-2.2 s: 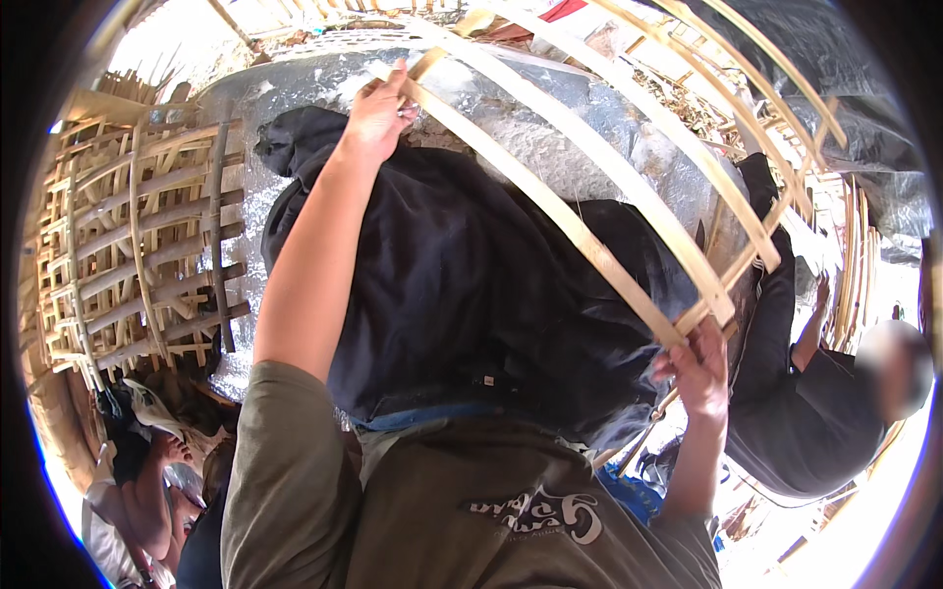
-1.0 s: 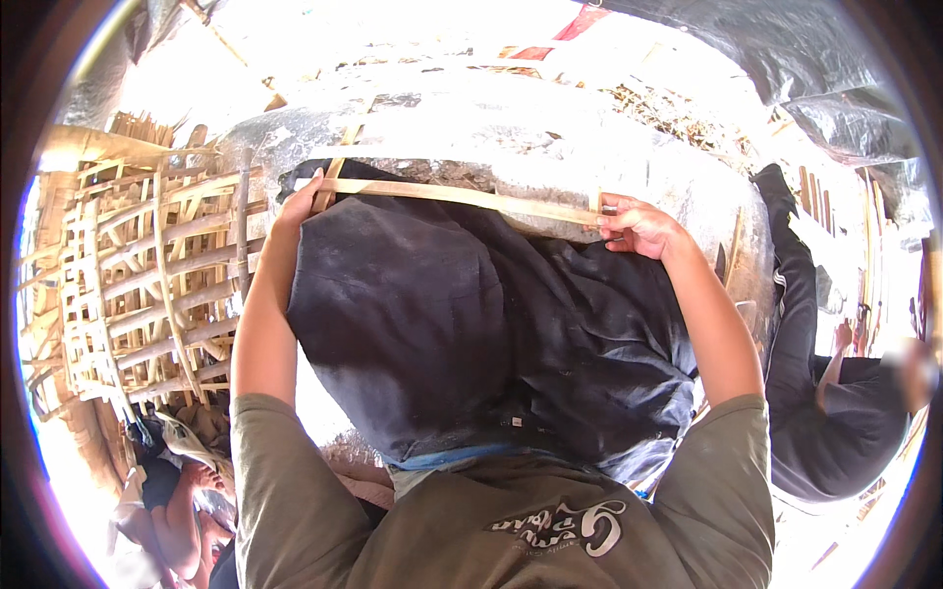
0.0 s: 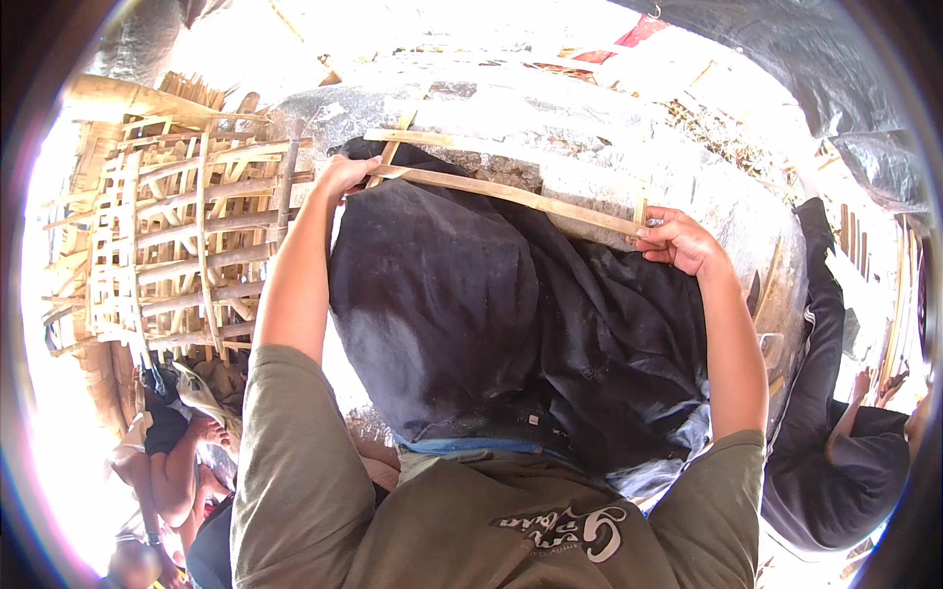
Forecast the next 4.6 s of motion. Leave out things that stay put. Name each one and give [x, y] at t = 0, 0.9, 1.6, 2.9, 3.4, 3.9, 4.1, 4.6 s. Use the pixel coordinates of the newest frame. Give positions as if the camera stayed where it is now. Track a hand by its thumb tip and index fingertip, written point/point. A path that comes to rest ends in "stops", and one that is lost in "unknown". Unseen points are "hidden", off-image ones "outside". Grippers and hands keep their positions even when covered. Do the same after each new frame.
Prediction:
bamboo slat lattice panel: [523, 118] [527, 119] [532, 121] [542, 117] [539, 116] [536, 114] [531, 115] [525, 115]
left hand: [383, 158]/[364, 178] [591, 194]/[565, 174] [584, 192]/[562, 145] [582, 193]/[563, 150] [580, 193]/[562, 148] [583, 193]/[565, 149] stops
right hand: [639, 230]/[634, 219] [634, 230]/[626, 215] [634, 230]/[627, 223] [650, 215]/[661, 220] [641, 228]/[678, 213] [642, 230]/[669, 210] [643, 231]/[674, 199] [641, 232]/[671, 196]

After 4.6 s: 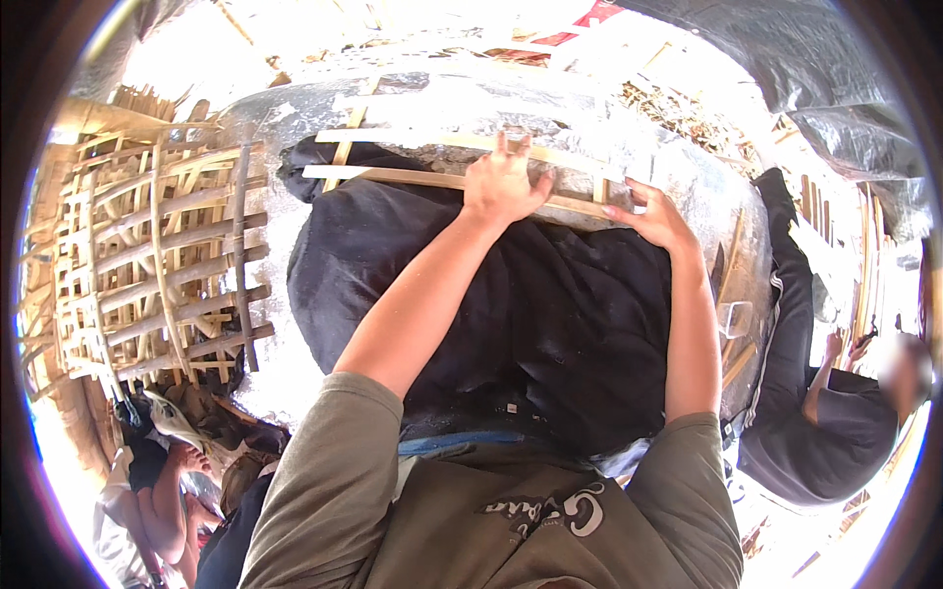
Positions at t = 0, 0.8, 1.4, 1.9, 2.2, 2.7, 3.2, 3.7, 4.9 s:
right hand: [604, 213]/[631, 176] [613, 222]/[621, 205] [614, 218]/[623, 207] [612, 213]/[624, 191] [610, 208]/[627, 170] [608, 209]/[630, 169] [617, 194]/[632, 174] [611, 198]/[627, 179] [729, 318]/[731, 310]

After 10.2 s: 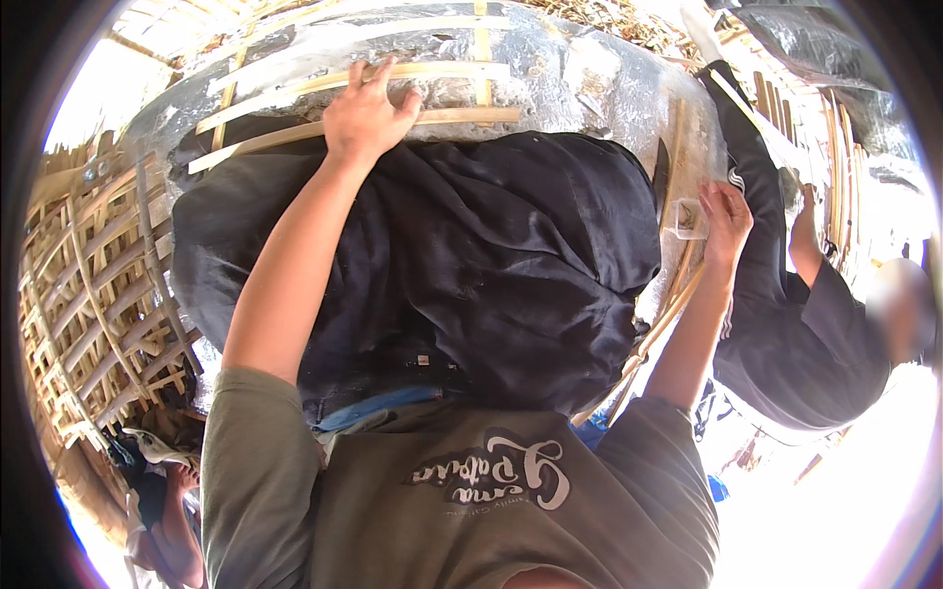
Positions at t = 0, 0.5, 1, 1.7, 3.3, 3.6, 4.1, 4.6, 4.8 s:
small metal nail: [701, 187] [509, 91] [495, 105] stops
left hand: [414, 91]/[390, 58] [420, 93]/[396, 58] [426, 91]/[401, 57] [427, 89]/[401, 57] [482, 117]/[482, 103] [483, 115]/[484, 103] [485, 113]/[488, 100] stops
right hand: [713, 187]/[712, 183] [520, 93]/[514, 85] [502, 104]/[503, 100] [504, 109]/[506, 103] [508, 119]/[508, 114] [505, 111]/[507, 106] stops

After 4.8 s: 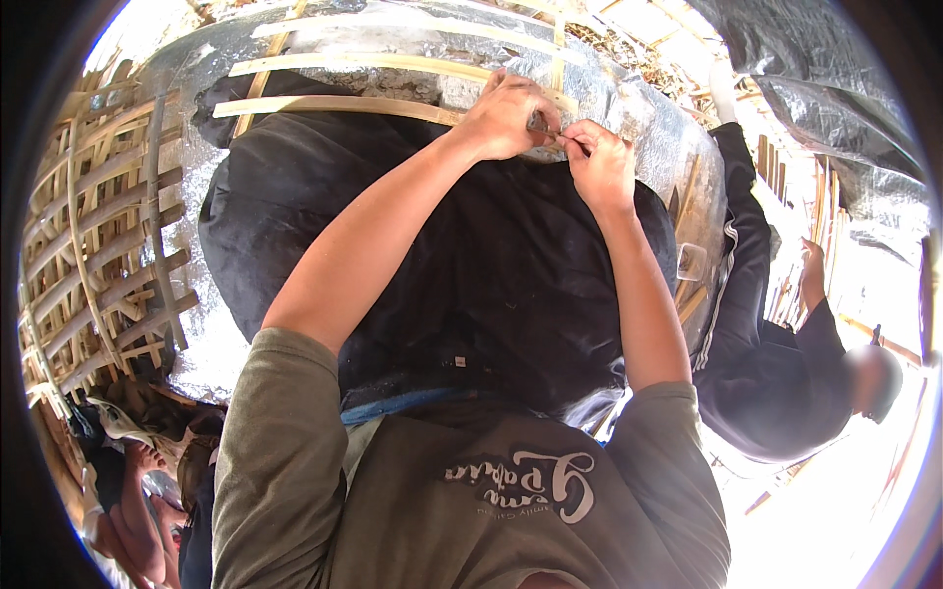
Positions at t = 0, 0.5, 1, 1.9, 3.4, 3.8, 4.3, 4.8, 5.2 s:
left hand: [546, 142]/[551, 129] [551, 144]/[553, 132] [554, 144]/[554, 133] [551, 146]/[547, 136] [546, 144]/[541, 132] [537, 140]/[533, 130] stops
right hand: [565, 137]/[569, 137] [568, 142]/[567, 143] [576, 148]/[565, 141] [579, 144]/[569, 134] [698, 286]/[705, 285] [626, 346]/[628, 341] [624, 346]/[632, 333] [582, 368]/[599, 350] [590, 359]/[605, 338]

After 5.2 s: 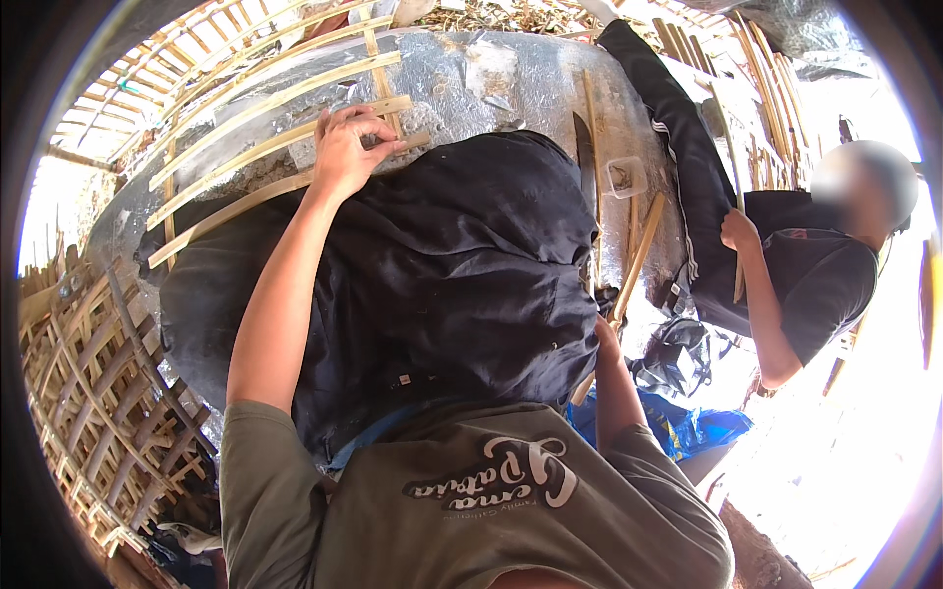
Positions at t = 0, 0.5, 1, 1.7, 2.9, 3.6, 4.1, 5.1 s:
right hand: [572, 318]/[579, 290] [530, 258]/[530, 226] [511, 298]/[501, 263] [547, 277]/[508, 246] [579, 182]/[590, 168] [588, 198]/[592, 190] [581, 195]/[586, 187] [678, 139]/[667, 126]

